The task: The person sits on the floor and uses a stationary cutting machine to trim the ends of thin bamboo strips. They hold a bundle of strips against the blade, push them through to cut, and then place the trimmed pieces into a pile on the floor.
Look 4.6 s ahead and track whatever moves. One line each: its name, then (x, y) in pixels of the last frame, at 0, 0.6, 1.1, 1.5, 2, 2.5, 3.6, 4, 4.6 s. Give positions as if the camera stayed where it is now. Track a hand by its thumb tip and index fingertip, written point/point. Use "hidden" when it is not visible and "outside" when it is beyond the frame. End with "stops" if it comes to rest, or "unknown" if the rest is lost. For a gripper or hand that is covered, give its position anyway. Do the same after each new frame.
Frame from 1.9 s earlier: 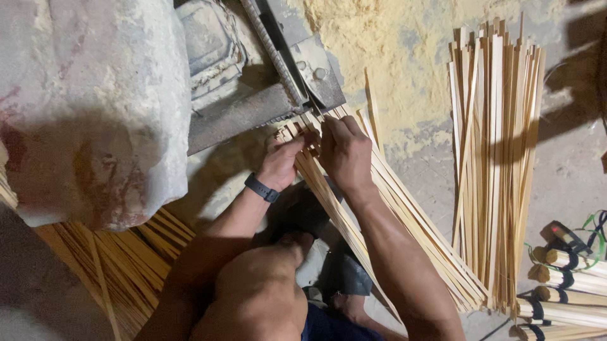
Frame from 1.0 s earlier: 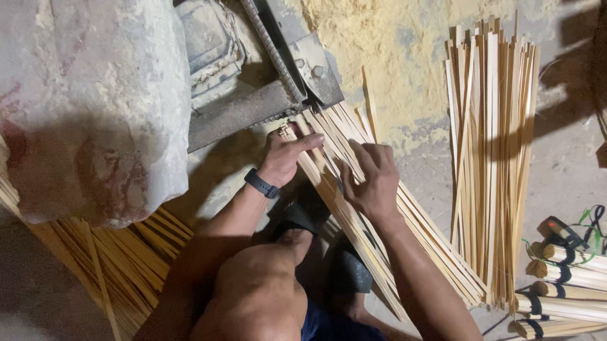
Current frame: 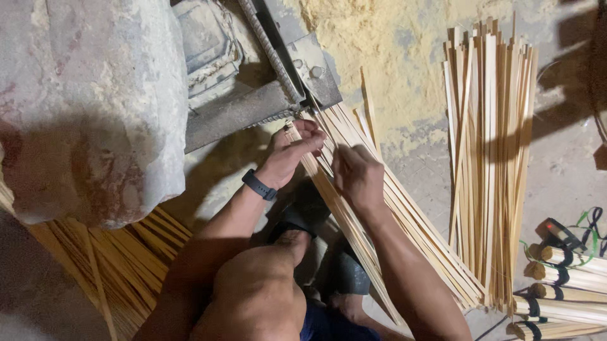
right hand: (336, 151)/(334, 147) (340, 172)/(341, 160) (331, 142)/(328, 131) (336, 150)/(335, 143) (349, 168)/(351, 152) (347, 164)/(353, 152) (331, 138)/(328, 129) (344, 169)/(345, 157) (347, 169)/(349, 159)

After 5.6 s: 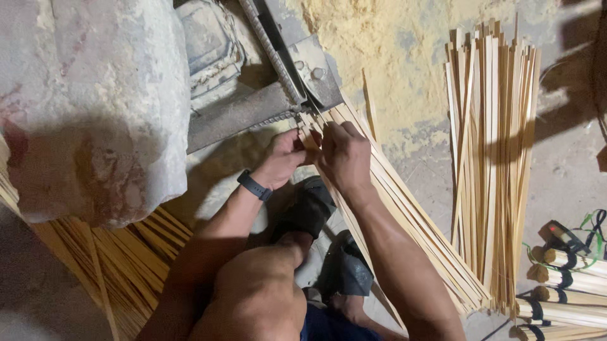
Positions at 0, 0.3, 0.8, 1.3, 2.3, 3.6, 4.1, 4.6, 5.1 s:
bunch of trimmed bamboo strips: (410, 210) (410, 210) (410, 210) (410, 210) (410, 210) (383, 201) (377, 213) (428, 200) outside
left hand: (314, 152)/(319, 136) (321, 146)/(318, 136) (309, 146)/(315, 132) (316, 149)/(319, 136) (312, 150)/(319, 142) (384, 208)/(380, 209) (402, 198)/(398, 201) (450, 184)/(451, 186) outside
right hand: (328, 136)/(328, 138) (349, 164)/(352, 149) (327, 133)/(323, 124) (339, 153)/(338, 152) (334, 138)/(331, 132) (370, 215)/(396, 202) (371, 230)/(387, 209) (459, 223)/(443, 220) (518, 178)/(544, 155)

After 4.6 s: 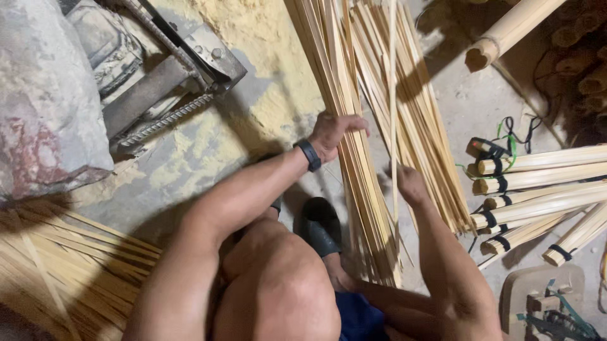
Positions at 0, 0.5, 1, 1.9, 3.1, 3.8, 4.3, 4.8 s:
bunch of trimmed bamboo strips: (349, 137) (422, 39) (460, 36) outside hidden hidden hidden hidden
loose pile of bamboo strips: (413, 118) (413, 118) (413, 118) (413, 118) (392, 133) (373, 148) (384, 150) (420, 138)
left hand: (363, 120)/(366, 122) outside (487, 101)/outside (46, 274)/outside (384, 150)/(369, 156) (405, 132)/(389, 142) (400, 148)/(392, 148) (359, 120)/(356, 119)
right hand: (389, 156)/(383, 163) (382, 76)/(393, 54) (363, 80)/(398, 35) (365, 133)/(368, 111) (399, 144)/(419, 133) (375, 164)/(383, 146) (390, 168)/(386, 161) (413, 146)/(422, 144)

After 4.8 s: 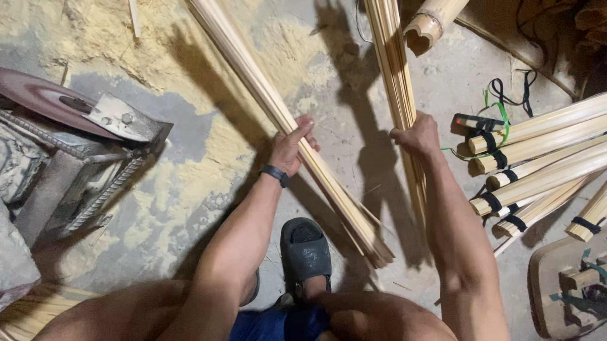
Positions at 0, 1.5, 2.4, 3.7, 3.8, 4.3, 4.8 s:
loose pile of bamboo strips: (403, 114) (409, 92) stops
bundle of thin bamboo strips: (292, 133) (297, 176) (238, 202) (253, 201) (250, 200) (257, 199) (230, 202)
left hand: (315, 123)/(314, 121) (133, 21)/(159, 24) (185, 157)/(191, 149) (202, 157)/(201, 157) (203, 156)/(204, 154) (202, 159)/(196, 159) (185, 156)/(183, 150)
right hand: (388, 131)/(399, 126) (321, 216)/(332, 213) (212, 157)/(211, 155) (177, 146)/(175, 143) (197, 156)/(193, 147) (178, 145)/(173, 143) (205, 162)/(199, 154)

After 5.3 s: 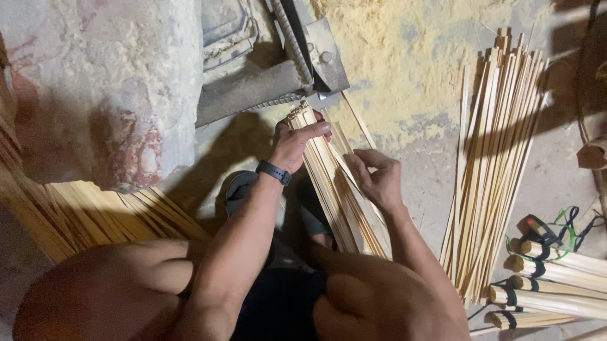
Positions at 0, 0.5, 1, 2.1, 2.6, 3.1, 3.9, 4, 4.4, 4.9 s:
left hand: (325, 126)/(320, 117) (317, 131)/(320, 116) (320, 131)/(317, 120) (321, 126)/(323, 117) (316, 127)/(320, 122) (315, 123)/(321, 118) (319, 127)/(291, 124) (321, 128)/(308, 124) (322, 128)/(322, 121) (316, 125)/(317, 116)
right hand: (354, 156)/(353, 153) (342, 132)/(341, 130) (347, 145)/(354, 132) (344, 154)/(347, 145) (345, 127)/(342, 121) (325, 115)/(326, 111) (342, 121)/(338, 121) (351, 142)/(354, 133) (345, 145)/(345, 142) (343, 131)/(342, 123)

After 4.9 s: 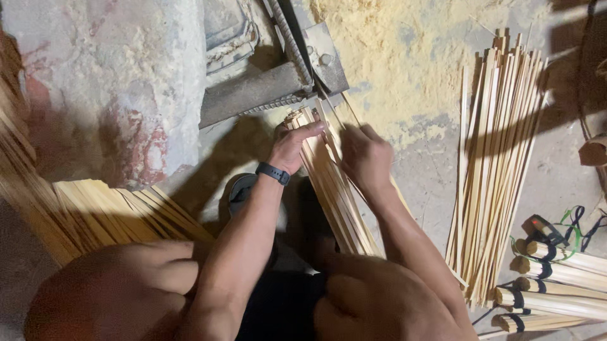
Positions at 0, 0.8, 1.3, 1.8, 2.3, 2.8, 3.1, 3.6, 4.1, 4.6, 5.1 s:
left hand: (318, 127)/(320, 119) (325, 129)/(323, 121) (315, 125)/(299, 123) (319, 123)/(320, 117) (323, 125)/(323, 120) (324, 123)/(323, 118) (321, 129)/(324, 116) (327, 130)/(318, 128) (317, 123)/(319, 120) (320, 123)/(322, 119) (317, 126)/(315, 124)
right hand: (345, 132)/(343, 124) (352, 155)/(352, 144) (333, 121)/(331, 122) (335, 121)/(335, 122) (345, 150)/(345, 148) (346, 140)/(351, 135) (340, 131)/(337, 133) (340, 161)/(342, 154) (345, 147)/(341, 144) (348, 136)/(349, 127) (327, 119)/(329, 120)

